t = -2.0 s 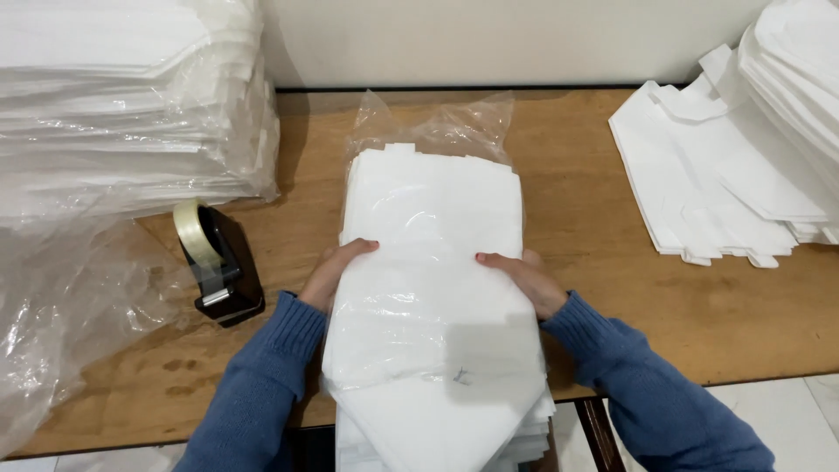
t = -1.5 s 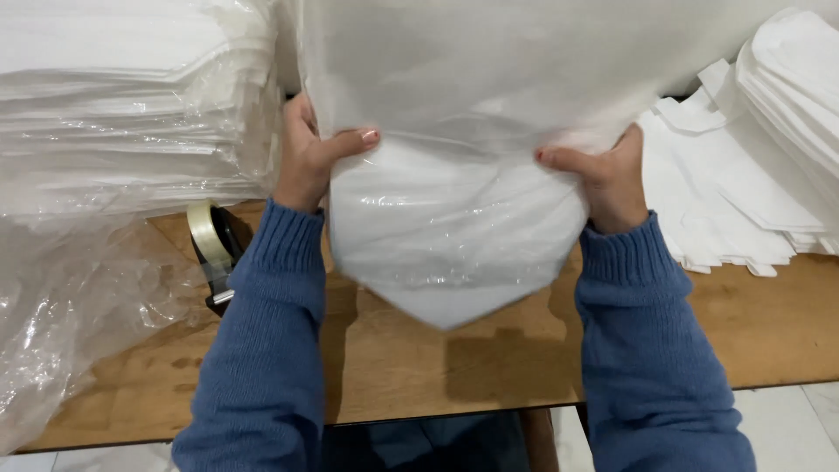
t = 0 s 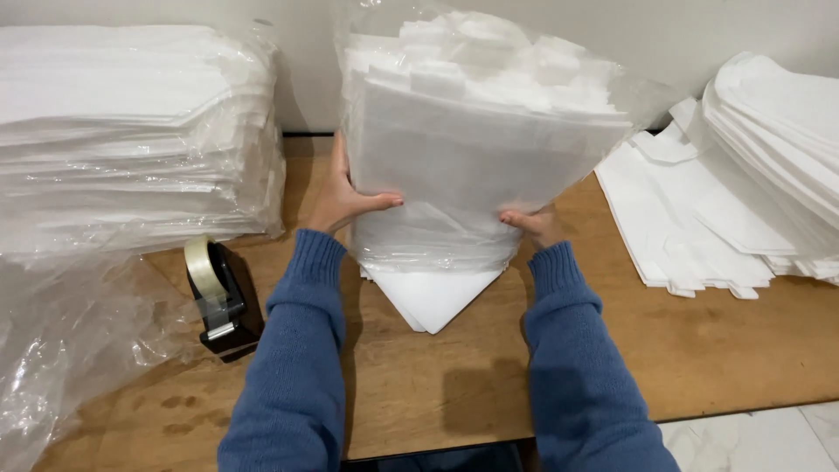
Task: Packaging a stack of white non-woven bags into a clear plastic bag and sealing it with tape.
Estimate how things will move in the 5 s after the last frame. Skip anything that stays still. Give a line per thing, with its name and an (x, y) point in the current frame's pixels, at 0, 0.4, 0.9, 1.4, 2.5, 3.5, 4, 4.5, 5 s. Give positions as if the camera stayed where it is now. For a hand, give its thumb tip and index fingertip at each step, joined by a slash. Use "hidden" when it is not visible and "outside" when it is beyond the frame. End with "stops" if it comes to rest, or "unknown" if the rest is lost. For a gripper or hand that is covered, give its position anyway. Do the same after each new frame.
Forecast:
stack of white bags in clear plastic bag: (459, 170) (447, 183) (444, 216) (435, 248) (436, 249) (436, 257) (436, 245) stops
left hand: (396, 211)/(352, 125) (372, 241)/(350, 188) (403, 187)/(382, 201) (375, 291)/(332, 240) (339, 367)/(340, 337) (424, 410)/(426, 402) (419, 393)/(424, 384) (426, 390)/(422, 389) (352, 396)/(360, 367)
right hand: (492, 223)/(508, 194) (484, 249)/(497, 219) (477, 191)/(494, 191) (508, 263)/(532, 215) (552, 349)/(557, 334) (474, 419)/(465, 412) (460, 381)/(456, 379) (452, 388)/(450, 357) (527, 387)/(530, 357)

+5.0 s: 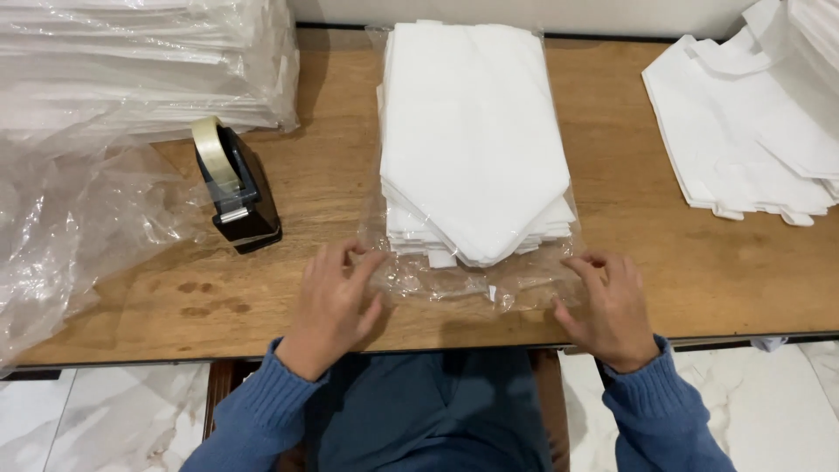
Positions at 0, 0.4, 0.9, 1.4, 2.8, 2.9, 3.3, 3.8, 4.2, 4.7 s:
left hand: (375, 290)/(385, 259) (341, 293)/(350, 286) (351, 297)/(362, 281) (356, 321)/(360, 324) (547, 271)/(556, 238) (547, 269)/(555, 239) (545, 270)/(557, 239) (539, 273)/(556, 244) (509, 294)/(518, 273) (455, 294)/(455, 303)
right hand: (558, 296)/(565, 264) (601, 286)/(595, 278) (428, 282)/(421, 262) (359, 275)/(356, 250) (576, 307)/(576, 301) (571, 317)/(577, 314) (570, 302)/(571, 303) (568, 312)/(575, 316) (560, 324)/(574, 317) (490, 301)/(480, 292)

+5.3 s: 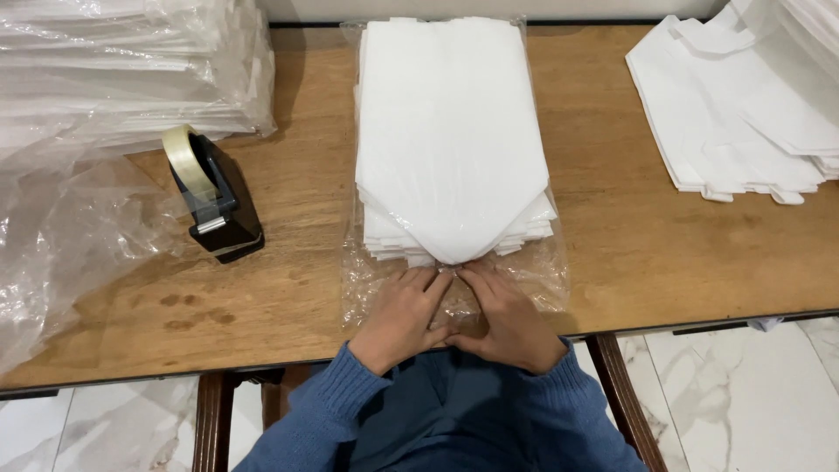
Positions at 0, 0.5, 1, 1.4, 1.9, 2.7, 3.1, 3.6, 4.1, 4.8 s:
stack of white bags in clear plastic bag: (451, 132) (449, 135) (449, 134) (447, 136) (440, 138) (442, 142) (445, 134) (456, 109) (455, 101) (450, 106)
left hand: (451, 329)/(449, 277) (435, 279)/(437, 272) (374, 296)/(379, 280) (366, 253)/(362, 263) (347, 242)/(346, 255) (341, 240)/(340, 252) (357, 203)/(347, 217) (398, 172)/(397, 190) (414, 174)/(413, 198) (415, 176)/(411, 200)
right hand: (447, 340)/(456, 273) (461, 279)/(462, 277) (467, 258)/(460, 275) (472, 268)/(452, 268) (511, 298)/(500, 281) (530, 250)/(522, 263) (542, 199)/(553, 232) (556, 163)/(572, 175) (269, 218)/(276, 205) (196, 209)/(214, 213)

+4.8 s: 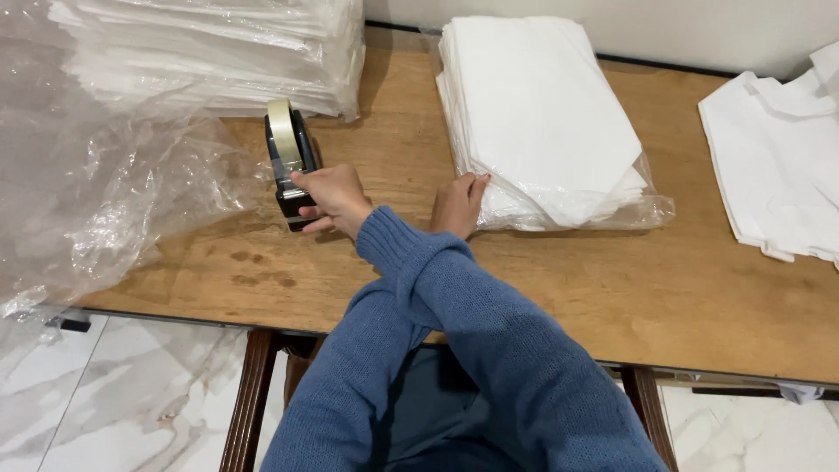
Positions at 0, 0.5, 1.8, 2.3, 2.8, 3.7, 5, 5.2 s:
strip of clear tape: hidden hidden (300, 209) (494, 192) (500, 180) (500, 171) hidden hidden
left hand: (490, 179)/(480, 201) (490, 178)/(480, 200) (489, 180)/(479, 200) (490, 174)/(479, 199) (490, 175)/(480, 200) (488, 177)/(479, 200) (330, 215)/(301, 193) (329, 215)/(298, 185)
right hand: (295, 172)/(303, 180) (301, 184)/(300, 184) (309, 229)/(306, 229) (492, 202)/(493, 197) (505, 188)/(512, 185) (528, 188)/(520, 149) (312, 183)/(316, 185) (318, 181)/(319, 184)

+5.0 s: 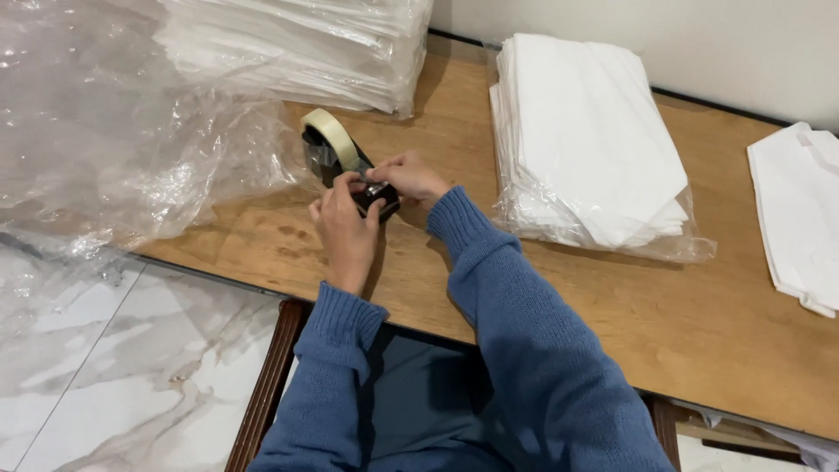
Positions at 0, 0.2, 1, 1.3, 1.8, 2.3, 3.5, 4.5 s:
strip of clear tape: hidden hidden (396, 208) (513, 220) (717, 236) (715, 240) (687, 207) (659, 203)
left hand: (381, 206)/(358, 181) (380, 206)/(359, 173) (380, 207)/(378, 184) (461, 211)/(457, 180) (628, 249)/(634, 209) (628, 255)/(631, 229) (640, 214)/(604, 218) (638, 212)/(603, 216)
right hand: (368, 173)/(370, 177) (375, 173)/(375, 175) (404, 219)/(408, 222) (525, 227)/(526, 207) (695, 258)/(741, 224) (675, 251)/(722, 242) (701, 232)/(681, 221) (639, 212)/(663, 192)

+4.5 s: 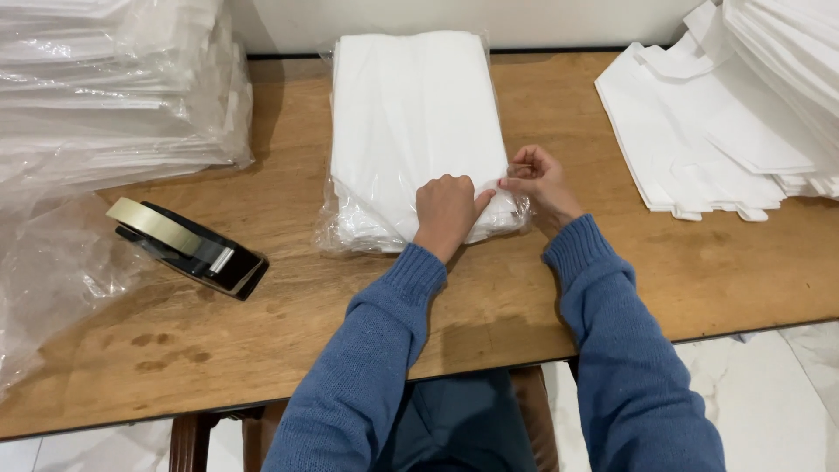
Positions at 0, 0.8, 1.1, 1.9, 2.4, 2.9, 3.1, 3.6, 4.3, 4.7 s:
strip of clear tape: hidden hidden hidden hidden hidden (235, 270) (239, 269) (255, 270) (451, 209) (442, 189)
left hand: (490, 192)/(462, 205) (485, 185)/(460, 200) (488, 189)/(463, 201) (226, 296)/(164, 270) (228, 288)/(157, 259) (231, 284)/(200, 256) (234, 284)/(211, 256) (235, 281)/(212, 254) (430, 234)/(419, 205) (420, 201)/(408, 205)
right hand: (491, 191)/(507, 163) (487, 161)/(495, 162) (493, 150)/(494, 158) (199, 255)/(216, 252) (204, 243)/(214, 248) (242, 277)/(249, 281) (243, 274)/(251, 276) (266, 273)/(272, 275) (452, 213)/(453, 159) (445, 184)/(462, 147)

